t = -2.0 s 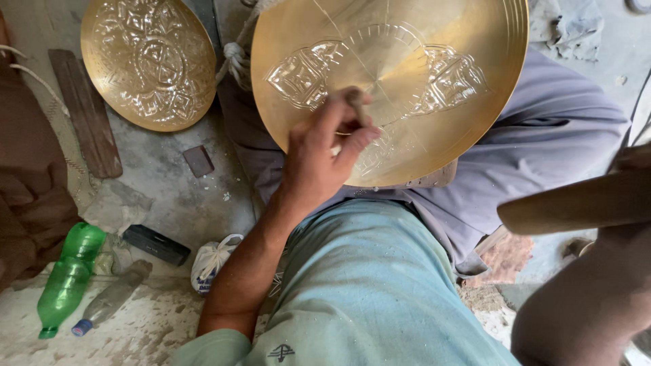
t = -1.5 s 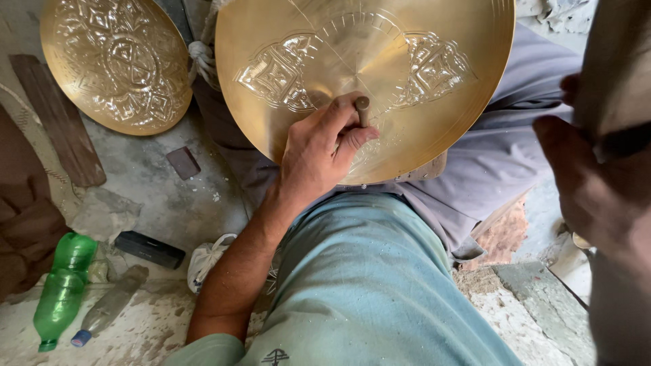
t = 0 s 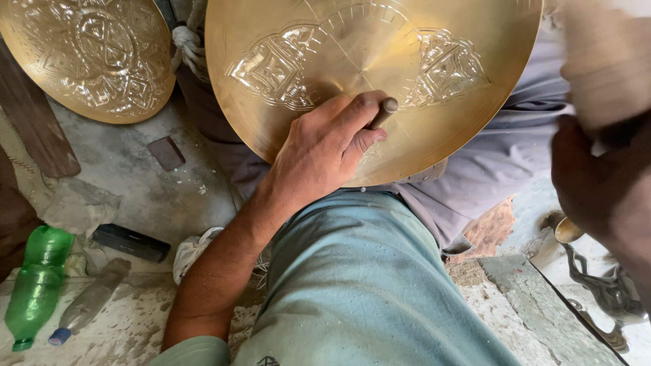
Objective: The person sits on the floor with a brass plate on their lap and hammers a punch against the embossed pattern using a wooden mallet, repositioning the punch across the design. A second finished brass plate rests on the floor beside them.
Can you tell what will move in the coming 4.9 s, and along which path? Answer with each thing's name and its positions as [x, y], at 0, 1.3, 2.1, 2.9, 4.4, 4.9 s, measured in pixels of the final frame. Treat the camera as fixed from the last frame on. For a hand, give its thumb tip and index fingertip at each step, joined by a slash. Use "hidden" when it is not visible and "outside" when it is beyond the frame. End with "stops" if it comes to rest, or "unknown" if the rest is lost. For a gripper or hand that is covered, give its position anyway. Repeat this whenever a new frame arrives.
small metal punch: [380, 118] [383, 113] [385, 118] [167, 147] [258, 139] [344, 114]
wooden bar mallet: [610, 81] [530, 126] [540, 143] [597, 131] [593, 172] [519, 129]
left hand: [383, 134]/[385, 101] [383, 133]/[389, 98] [382, 136]/[393, 100] [201, 146]/[164, 133] [291, 154]/[263, 130] [352, 140]/[339, 113]
right hand: [578, 110]/[550, 61] [563, 154]/[576, 95] [521, 162]/[547, 106] [625, 148]/outside [524, 160]/[552, 153] [523, 146]/[552, 89]

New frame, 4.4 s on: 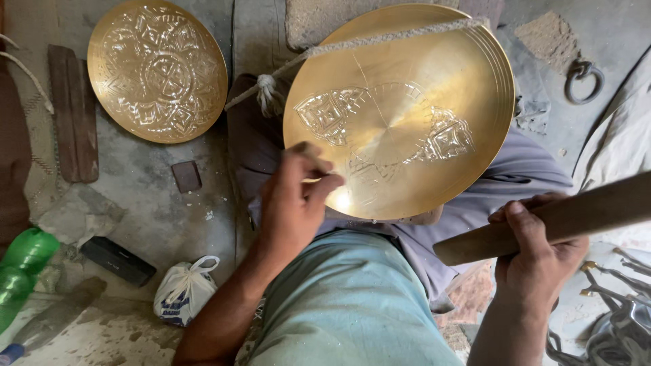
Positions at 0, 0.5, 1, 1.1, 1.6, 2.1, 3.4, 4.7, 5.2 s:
small metal punch: [315, 164] [379, 157] [397, 194] [394, 171] [322, 123] [362, 129] [359, 142] [370, 160] [369, 161]
wooden bar mallet: [559, 221] [508, 183] [517, 172] [511, 185] [533, 183] [521, 169] [501, 145] [484, 144] [507, 150]
left hand: [338, 179]/[321, 158] [382, 178]/[376, 156] [409, 222]/[405, 203] [411, 207]/[405, 188] [355, 138]/[344, 119] [369, 147]/[364, 112] [367, 158]/[363, 132] [375, 177]/[373, 152] [375, 178]/[373, 151]
right hand: [511, 209]/[530, 206] [510, 197]/[530, 157] [485, 255]/[463, 221] [477, 268]/[452, 236] [480, 241]/[472, 187] [477, 214]/[498, 179] [519, 171]/[517, 120] [518, 168]/[502, 124] [504, 176]/[507, 129]

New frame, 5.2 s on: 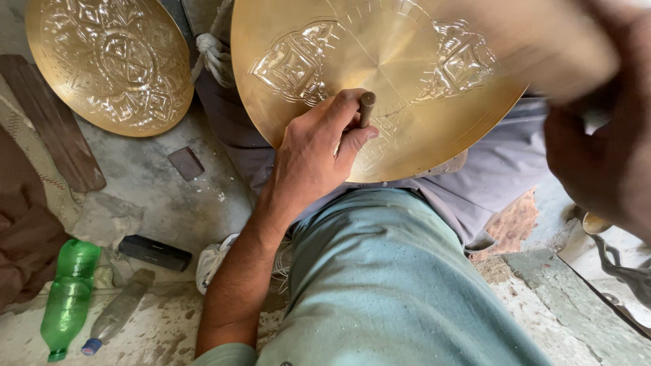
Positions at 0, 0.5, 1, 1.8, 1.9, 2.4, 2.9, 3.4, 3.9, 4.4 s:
small metal punch: [364, 112] [365, 113] [365, 120] [366, 115] [368, 116] [367, 120] [371, 124] [380, 102] [385, 98] [386, 97]
wooden bar mallet: [565, 56] [559, 69] [518, 108] [530, 93] [524, 103] [517, 116] [511, 128] [572, 65] [598, 50] [558, 111]
left hand: [376, 132]/[367, 98] [376, 134]/[365, 102] [378, 134]/[367, 100] [377, 135]/[368, 100] [378, 134]/[369, 103] [375, 131]/[371, 106] [375, 135]/[378, 103] [389, 119]/[376, 89] [388, 119]/[384, 81] [389, 118]/[385, 80]
right hand: [559, 96]/[564, 20] [575, 115]/[586, 35] [568, 132]/[558, 66] [566, 130]/[556, 52] [581, 143]/[559, 53] [564, 148]/[544, 68] [567, 155]/[550, 88] [584, 102]/[588, 59] [572, 85]/[577, 51] [565, 81]/[568, 52]

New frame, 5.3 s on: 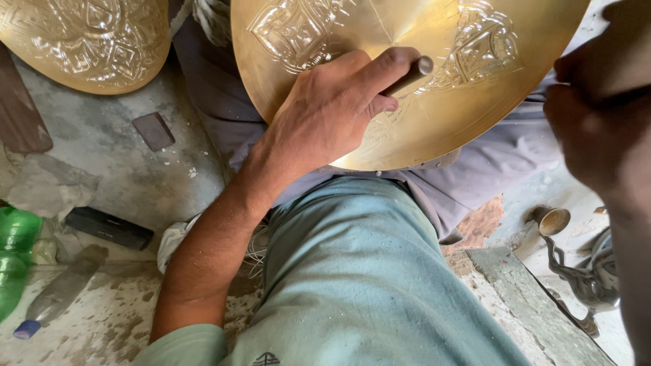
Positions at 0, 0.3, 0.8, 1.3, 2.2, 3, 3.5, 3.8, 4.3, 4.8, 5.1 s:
small metal punch: [405, 80] [403, 80] [418, 65] [425, 68] [430, 72] [419, 67] [417, 79] [417, 83] [411, 79] stops
wooden bar mallet: [615, 56] [570, 69] [606, 73] [616, 83] [612, 85] [616, 105] outside outside outside outside outside
left hand: [397, 104]/[411, 61] [396, 103]/[417, 55] [408, 93]/[427, 52] [414, 94]/[441, 55] [419, 99]/[441, 60] [424, 100]/[431, 56] [430, 106]/[421, 69] [435, 106]/[422, 88] [431, 103]/[412, 87] [429, 101]/[410, 82] [428, 101]/[413, 78]
right hand: [563, 87]/[568, 66] [599, 69]/[596, 30] [611, 100]/[638, 32] [611, 118]/outside [603, 125]/[646, 55] [582, 149]/[626, 97] [609, 135]/outside outside outside outside outside

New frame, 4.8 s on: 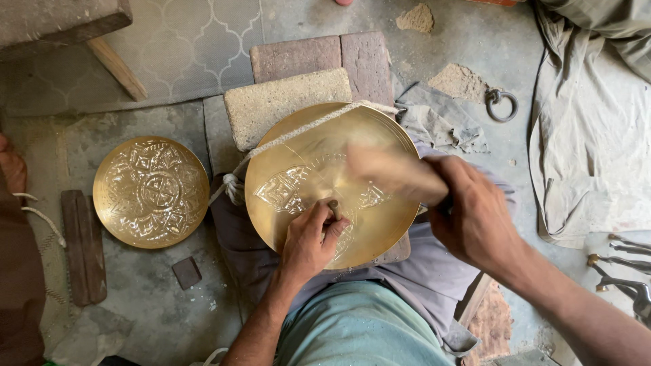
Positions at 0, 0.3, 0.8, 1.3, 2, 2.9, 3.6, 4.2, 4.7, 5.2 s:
small metal punch: [334, 210] [334, 210] [333, 214] [334, 212] [329, 212] [320, 220] [324, 217] [245, 244] [247, 299] [249, 338]
wooden bar mallet: [427, 183] [432, 185] [457, 200] [429, 201] [428, 195] [435, 196] [452, 201] [480, 204] [499, 240] [512, 269]
left hand: [347, 220]/[335, 212] [347, 220]/[336, 210] [346, 220]/[334, 214] [344, 219]/[336, 211] [343, 220]/[328, 214] [337, 218]/[329, 207] [337, 216]/[328, 209] [271, 235]/[256, 231] [252, 286]/[237, 267] [252, 319]/[236, 317]
right hand: [435, 198]/[425, 162] [440, 201]/[428, 164] [448, 206]/[429, 177] [438, 216]/[427, 179] [442, 214]/[425, 173] [433, 205]/[421, 178] [442, 205]/[418, 174] [461, 217]/[477, 195] [475, 239]/[489, 231] [487, 265]/[501, 253]

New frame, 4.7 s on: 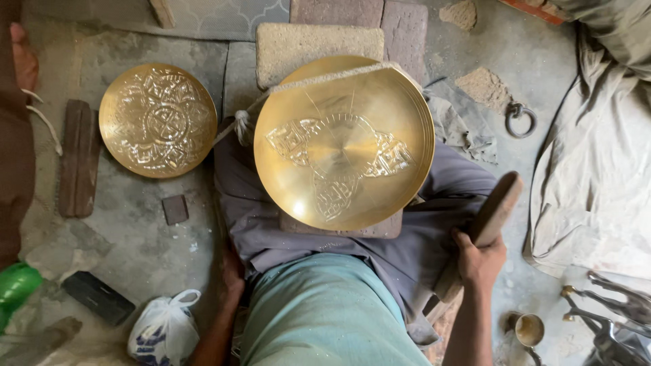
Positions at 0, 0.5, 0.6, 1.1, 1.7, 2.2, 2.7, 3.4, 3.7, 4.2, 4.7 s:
small metal punch: [224, 225] [217, 269] [209, 274] [241, 240] [325, 178] [372, 184] [374, 186] [344, 173] stops
wooden bar mallet: [480, 234] [485, 261] [485, 262] [482, 261] [481, 240] [485, 227] [472, 222] [452, 183] [444, 154] [447, 148] [453, 135]
left hand: [231, 225]/[221, 203] [224, 252]/[209, 246] [219, 255]/[205, 253] [257, 242]/[231, 224] [339, 183]/[329, 167] [368, 194]/[384, 171] [364, 192]/[382, 179] [349, 182]/[345, 167] [346, 182]/[342, 171] [344, 183]/[340, 172] [346, 182]/[343, 167]
right hand: [457, 228]/[473, 224] [462, 253]/[478, 245] [462, 254]/[480, 246] [463, 254]/[478, 248] [462, 235]/[479, 231] [456, 235]/[477, 227] [448, 224]/[466, 212] [462, 198]/[466, 150] [450, 182]/[461, 127] [436, 182]/[457, 136] [436, 175]/[458, 142]

